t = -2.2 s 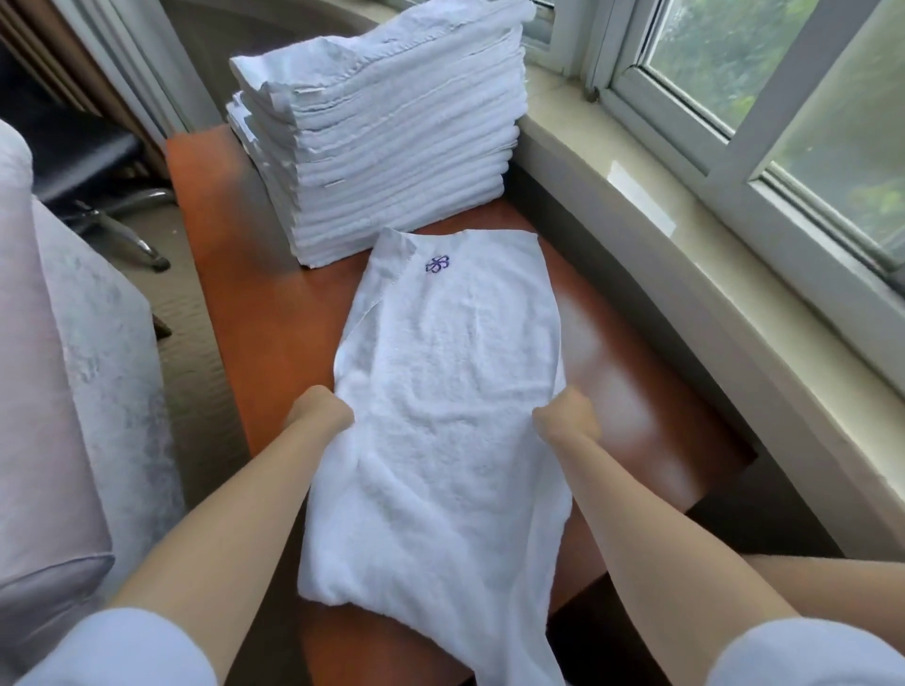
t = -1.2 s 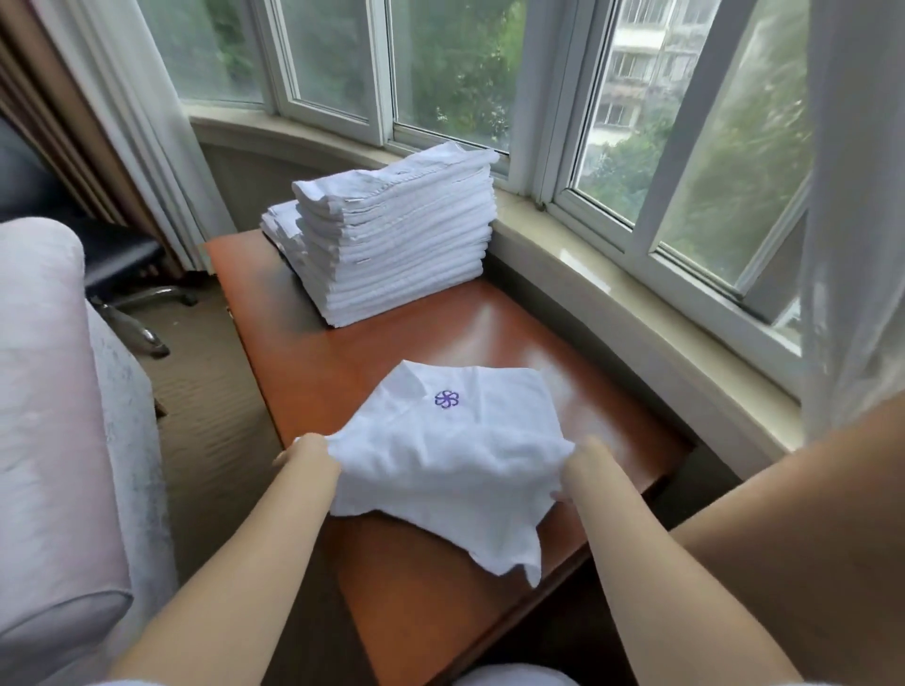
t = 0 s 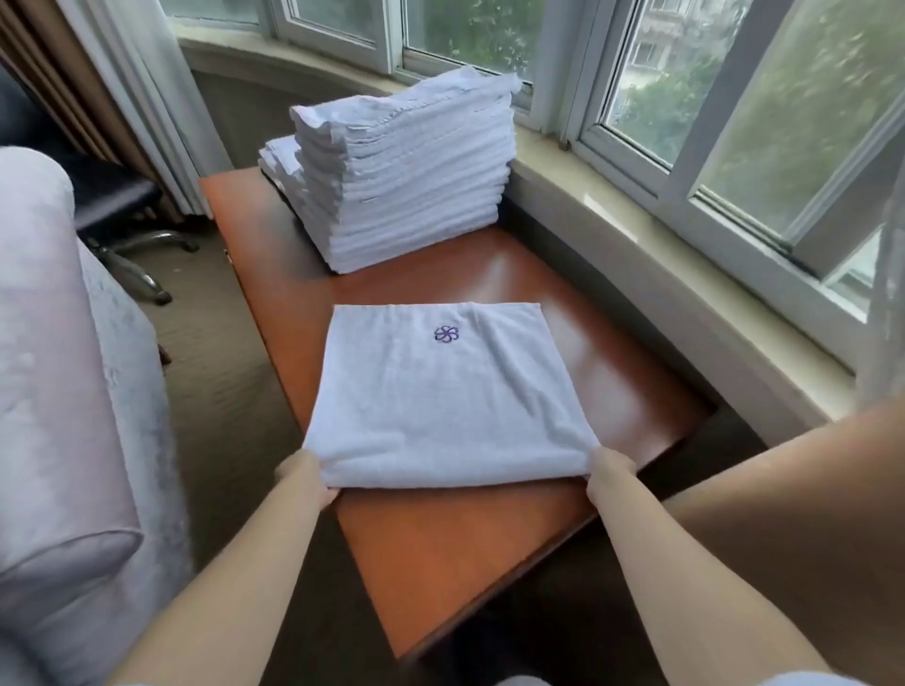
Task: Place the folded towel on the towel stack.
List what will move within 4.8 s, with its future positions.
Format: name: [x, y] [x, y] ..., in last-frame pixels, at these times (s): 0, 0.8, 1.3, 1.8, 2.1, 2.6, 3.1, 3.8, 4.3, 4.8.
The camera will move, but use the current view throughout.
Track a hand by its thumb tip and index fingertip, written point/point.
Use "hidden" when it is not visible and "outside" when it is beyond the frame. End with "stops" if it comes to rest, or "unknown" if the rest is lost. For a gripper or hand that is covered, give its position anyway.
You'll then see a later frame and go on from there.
white towel with purple flower: [450, 399] [442, 412] [444, 403] [443, 411] [444, 410] [441, 397] [400, 209] [402, 255] [417, 353] [434, 355]
left hand: [319, 459]/[316, 448] [341, 350]/[324, 368] [345, 313]/[343, 320] [332, 313]/[337, 315] [337, 319]/[334, 333] [334, 289]/[328, 296] [199, 138]/[207, 153] [234, 150]/[244, 161] [276, 337]/[278, 341] [327, 298]/[326, 300]
right hand: [587, 448]/[594, 445] [533, 351]/[547, 354] [535, 321]/[532, 316] [554, 320]/[548, 319] [540, 314]/[538, 324] [538, 288]/[532, 299] [587, 145]/[579, 168] [576, 141]/[558, 184] [590, 321]/[573, 342] [555, 299]/[549, 321]

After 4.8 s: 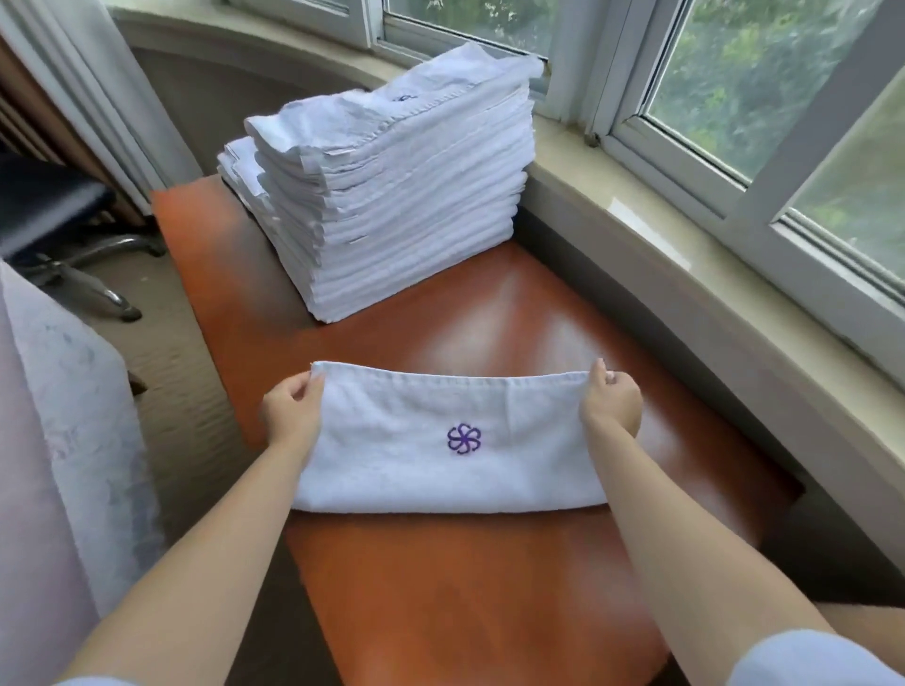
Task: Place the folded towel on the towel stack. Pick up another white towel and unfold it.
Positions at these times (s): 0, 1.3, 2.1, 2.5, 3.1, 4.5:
white towel with purple flower: [455, 443] [192, 491] [150, 148] [207, 68] [300, 82] [341, 148]
left hand: [314, 377]/[314, 375] [71, 424]/[94, 404] [108, 104]/[85, 89] [191, 29]/[175, 18] [329, 27]/[346, 16] [382, 103]/[388, 110]
right hand: [603, 362]/[595, 386] [278, 393]/[294, 414] [171, 102]/[200, 126] [232, 35]/[241, 49] [303, 62]/[304, 59] [313, 119]/[336, 126]

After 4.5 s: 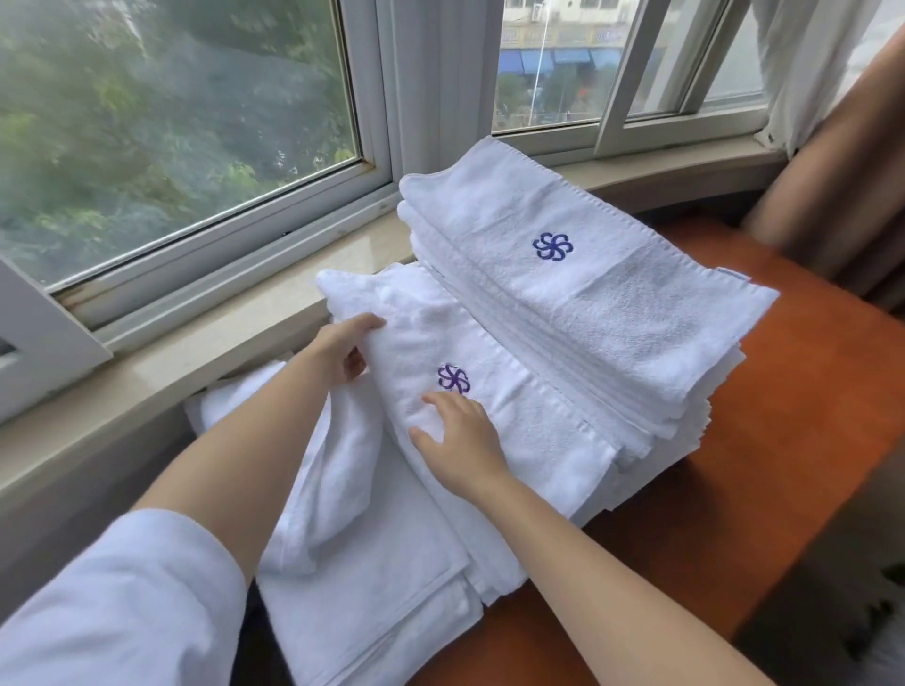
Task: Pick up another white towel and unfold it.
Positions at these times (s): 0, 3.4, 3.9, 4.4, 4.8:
white towel with red flower: [328, 460] hidden hidden [869, 296] [745, 296]

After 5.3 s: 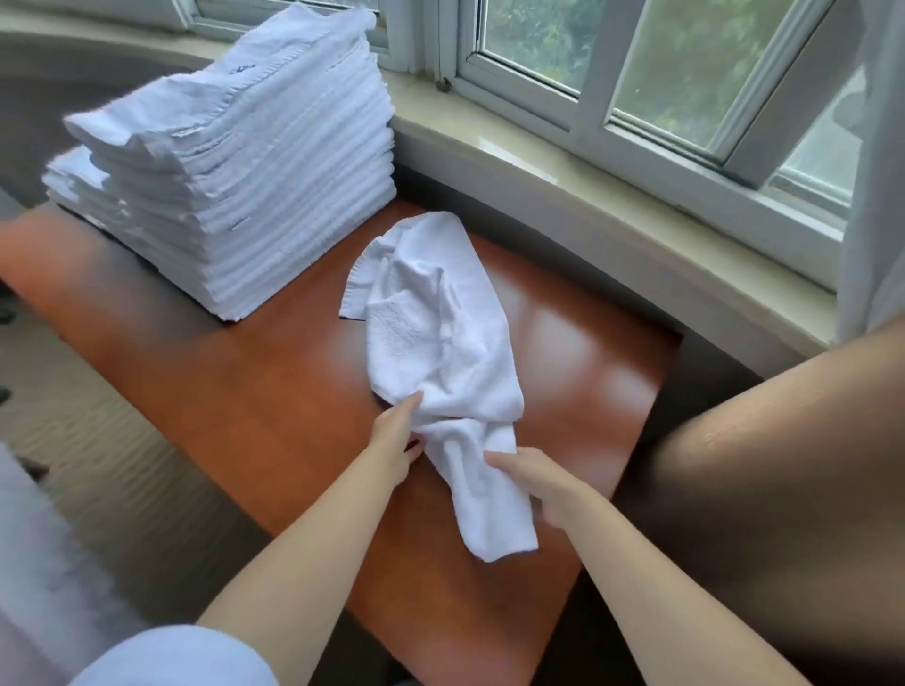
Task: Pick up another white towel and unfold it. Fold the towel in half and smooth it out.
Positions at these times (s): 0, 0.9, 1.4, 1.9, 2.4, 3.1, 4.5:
white towel with red flower: [443, 361] [461, 483] [479, 485] [476, 435] [464, 411] [469, 446] [443, 371]
left hand: [423, 391]/[425, 397] [418, 628]/[410, 627] [393, 644]/[389, 629] [368, 569]/[365, 542] [356, 538]/[357, 530] [390, 563]/[366, 561] [285, 303]/[273, 309]
right hand: [481, 455]/[475, 468] [562, 532]/[554, 532] [628, 595]/[634, 585] [554, 470]/[560, 426] [523, 500]/[504, 474] [587, 492]/[589, 491] [551, 270]/[563, 254]

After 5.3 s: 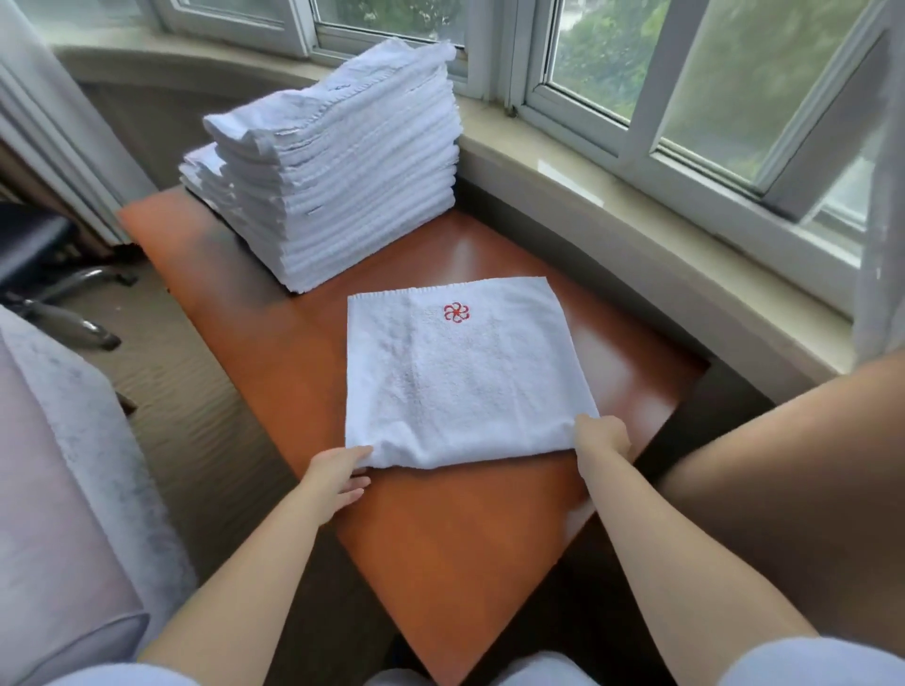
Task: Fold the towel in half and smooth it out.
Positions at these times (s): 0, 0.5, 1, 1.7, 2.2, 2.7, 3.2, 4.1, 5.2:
white towel with red flower: [464, 375] [450, 417] [429, 344] [430, 446] [427, 444] [418, 306] [435, 410] [420, 409] [126, 282]
left hand: [371, 448]/[366, 456] [271, 359]/[275, 364] [296, 294]/[296, 280] [308, 540]/[301, 528] [318, 434]/[311, 442] [274, 297]/[280, 293] [309, 414]/[311, 427] [328, 400]/[319, 410] [48, 231]/[41, 222]
right hand: [589, 423]/[595, 430] [642, 351]/[632, 364] [544, 272]/[540, 276] [575, 490]/[585, 489] [545, 410]/[547, 411] [566, 265]/[560, 270] [546, 394]/[559, 412] [516, 384]/[521, 390] [177, 229]/[193, 243]

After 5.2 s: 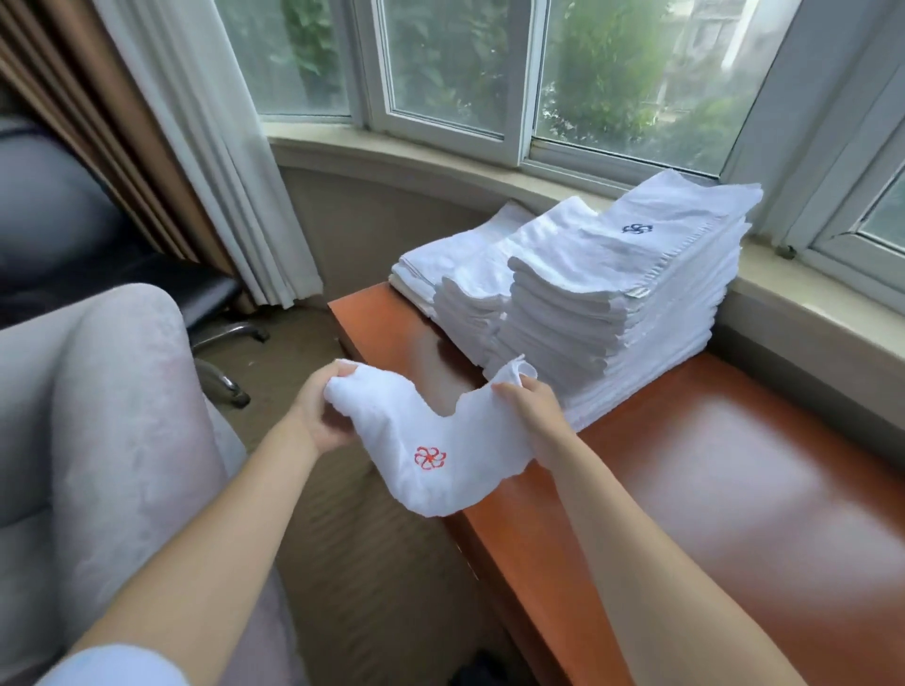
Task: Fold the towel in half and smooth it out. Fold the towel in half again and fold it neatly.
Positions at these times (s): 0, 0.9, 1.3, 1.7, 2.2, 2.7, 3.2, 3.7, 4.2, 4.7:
white towel with red flower: [436, 450] [395, 229] [437, 211] [470, 218] [484, 248] [478, 251] [475, 255] [470, 250] [462, 253] [464, 246]
left hand: [364, 380]/[376, 379] [380, 189]/[400, 188] [422, 183]/[446, 178] [487, 181]/[502, 187] [507, 231]/[524, 233] [506, 241]/[524, 226] [504, 240]/[523, 232] [474, 247]/[487, 241] [456, 246]/[464, 244] [488, 218]/[485, 219]
right hand: [494, 390]/[497, 402] [431, 211]/[427, 218] [470, 199]/[467, 203] [479, 212]/[473, 212] [440, 265]/[449, 270] [430, 274]/[432, 276] [443, 276]/[432, 283] [441, 268]/[447, 285] [430, 276]/[433, 292] [439, 266]/[443, 279]

